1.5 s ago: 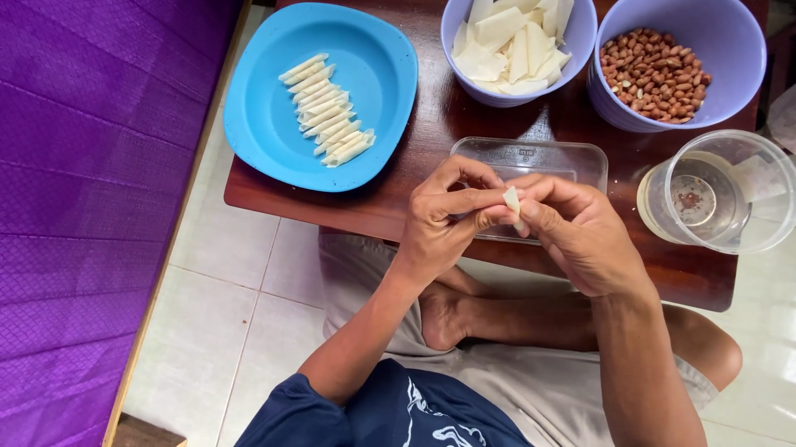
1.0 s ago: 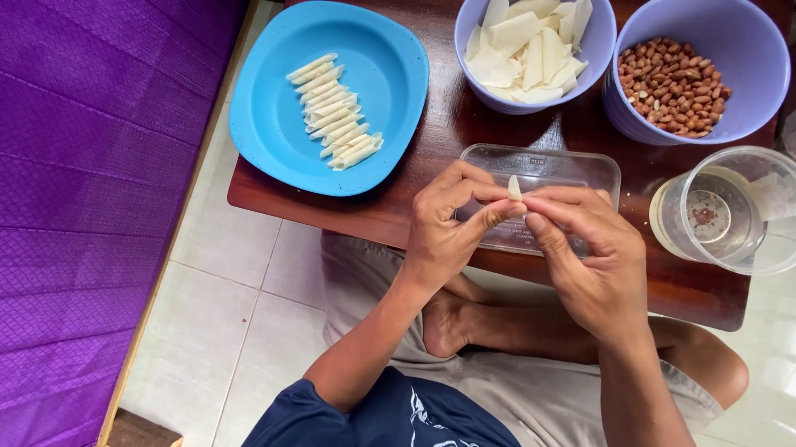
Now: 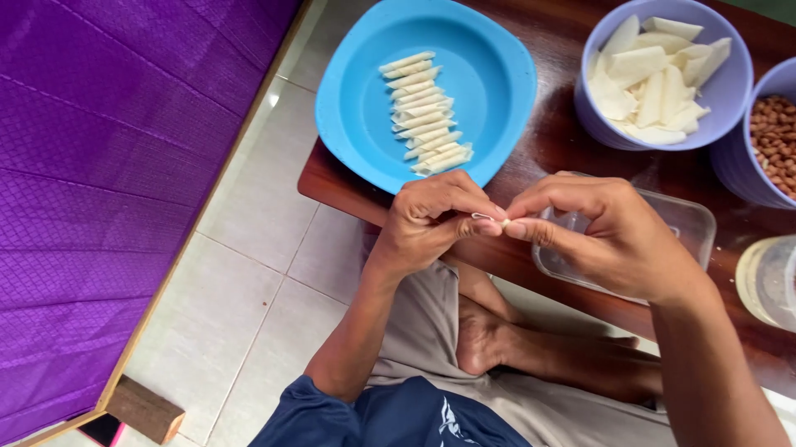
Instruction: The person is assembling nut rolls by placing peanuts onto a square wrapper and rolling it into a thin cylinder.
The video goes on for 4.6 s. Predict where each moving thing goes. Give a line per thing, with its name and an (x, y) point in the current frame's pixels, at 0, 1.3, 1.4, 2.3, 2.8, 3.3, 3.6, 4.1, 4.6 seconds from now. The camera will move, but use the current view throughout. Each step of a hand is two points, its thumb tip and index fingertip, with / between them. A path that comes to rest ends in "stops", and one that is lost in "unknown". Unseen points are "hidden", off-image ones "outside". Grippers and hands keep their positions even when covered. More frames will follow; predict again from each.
thin white nut roll: (498, 222) (404, 58) (403, 57) (434, 51) stops
white pastry wrapper: hidden hidden hidden hidden (693, 90) (717, 71) (726, 58) (718, 84) (721, 73)
left hand: (493, 228)/(497, 217) (396, 65)/(389, 66) (397, 64)/(390, 65) (656, 41)/(653, 34) (722, 72)/(722, 27) (710, 67)/(726, 51) (723, 60)/(746, 34) (707, 75)/(720, 61) (696, 76)/(705, 61)
right hand: (520, 237)/(510, 230) (422, 55)/(422, 50) (424, 55)/(422, 51) (634, 124)/(648, 88) (716, 102)/(715, 62) (727, 117)/(717, 69) (727, 79)/(723, 59) (721, 106)/(725, 76) (746, 78)/(738, 64)

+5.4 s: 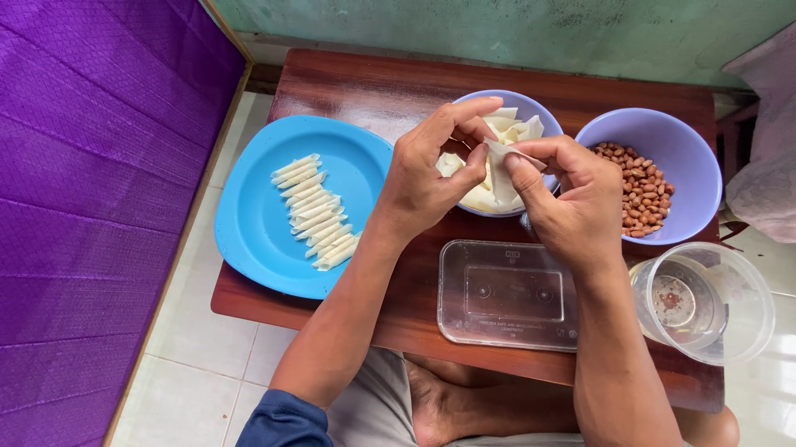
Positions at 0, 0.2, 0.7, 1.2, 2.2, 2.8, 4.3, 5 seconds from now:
white pastry wrapper: (502, 169) (500, 168) (505, 176) (503, 176) (524, 163) (530, 161) (538, 144) (533, 153)
left hand: (483, 146)/(495, 99) (490, 146)/(499, 101) (500, 151)/(509, 105) (493, 155)/(501, 97) (515, 156)/(518, 91) (512, 154)/(514, 97) (494, 165)/(514, 131) (498, 159)/(509, 145)
right hand: (510, 156)/(510, 150) (499, 163)/(510, 139) (509, 146)/(510, 140) (514, 143)/(512, 138) (548, 133)/(556, 110) (558, 140)/(567, 115) (532, 158)/(564, 98) (527, 156)/(556, 102)

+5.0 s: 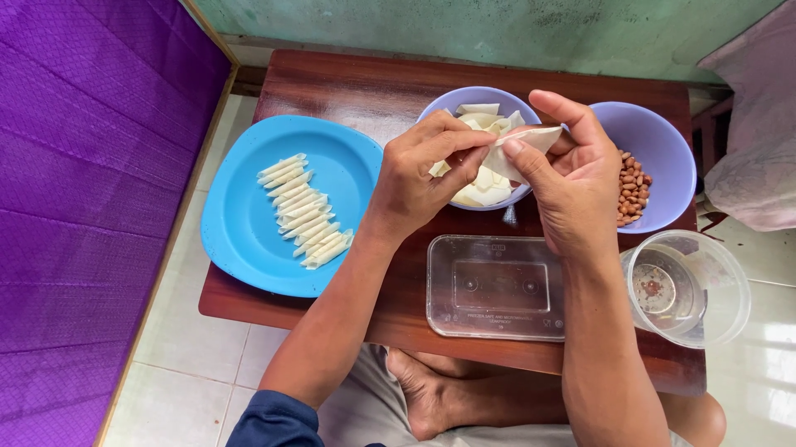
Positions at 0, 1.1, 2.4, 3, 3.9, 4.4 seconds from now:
white pastry wrapper: (516, 149) (503, 164) (501, 163) (506, 165) (495, 165) (497, 166)
left hand: (482, 156)/(492, 141) (476, 165)/(474, 159) (484, 154)/(483, 143) (487, 157)/(497, 140) (480, 152)/(475, 160) (486, 152)/(490, 139)
right hand: (510, 152)/(537, 98) (508, 153)/(526, 103) (500, 147)/(498, 141) (510, 146)/(501, 152) (486, 164)/(494, 135) (500, 153)/(494, 152)

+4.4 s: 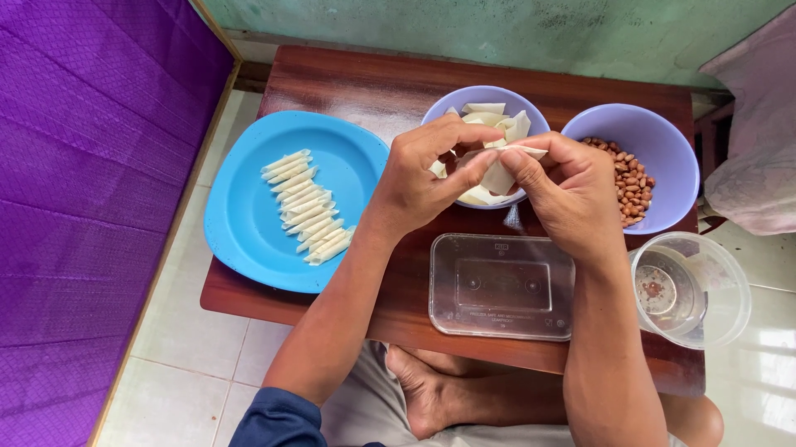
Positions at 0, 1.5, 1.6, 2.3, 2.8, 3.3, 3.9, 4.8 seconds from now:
left hand: (494, 152)/(498, 140) (498, 160)/(497, 149) (497, 159)/(498, 150) (497, 160)/(494, 147) (491, 153)/(491, 152) (491, 152)/(484, 158) (499, 170)/(488, 165) (489, 155)/(488, 154)
right hand: (506, 153)/(501, 153) (511, 147)/(505, 144) (512, 147)/(505, 144) (515, 142)/(510, 152) (505, 149)/(503, 154) (505, 150)/(504, 152) (512, 145)/(502, 154) (520, 144)/(516, 140)

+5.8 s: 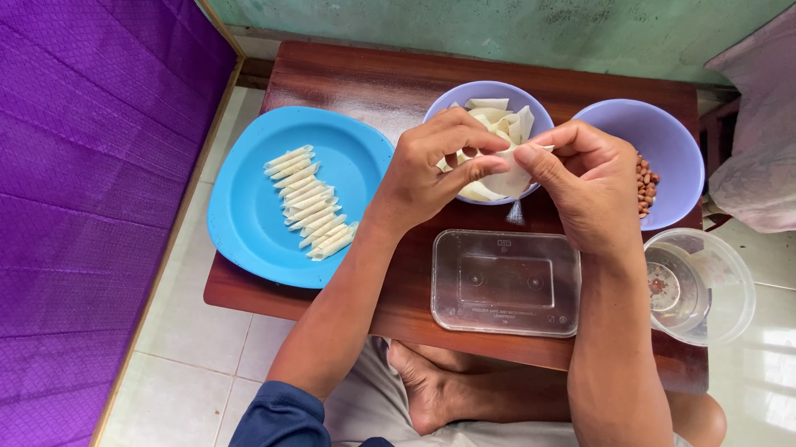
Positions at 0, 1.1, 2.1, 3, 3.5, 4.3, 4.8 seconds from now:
white pastry wrapper: (510, 173) (502, 175) (491, 178) (504, 167) (509, 165) (506, 168) (504, 171)
left hand: (505, 164)/(507, 144) (502, 158)/(503, 152) (486, 152)/(458, 180) (481, 141)/(479, 177) (488, 145)/(490, 160) (470, 136)/(475, 173) (488, 149)/(489, 162)
right hand: (521, 149)/(528, 150) (517, 147)/(516, 149) (505, 148)/(502, 153) (518, 143)/(518, 148) (523, 142)/(524, 144) (523, 142)/(523, 145) (513, 148)/(516, 151)

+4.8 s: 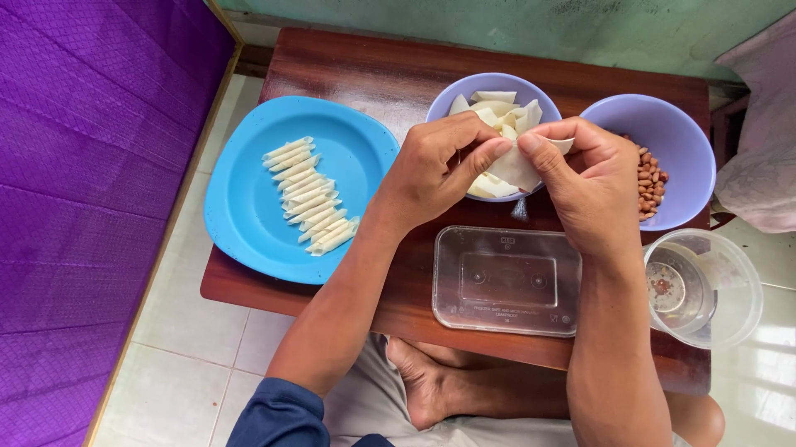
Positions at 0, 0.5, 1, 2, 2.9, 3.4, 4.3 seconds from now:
white pastry wrapper: (519, 163) (534, 178) (500, 300) stops
left hand: (504, 140)/(504, 153) (471, 121)/(459, 169) (515, 162)/(490, 195) (613, 190)/(592, 182) (573, 205)/(569, 183) stops
right hand: (528, 139)/(531, 143) (545, 159)/(539, 158) (514, 296)/(520, 282) (628, 272)/(613, 235) (645, 159)/(641, 153) (625, 166)/(613, 157) (635, 150)/(640, 143)

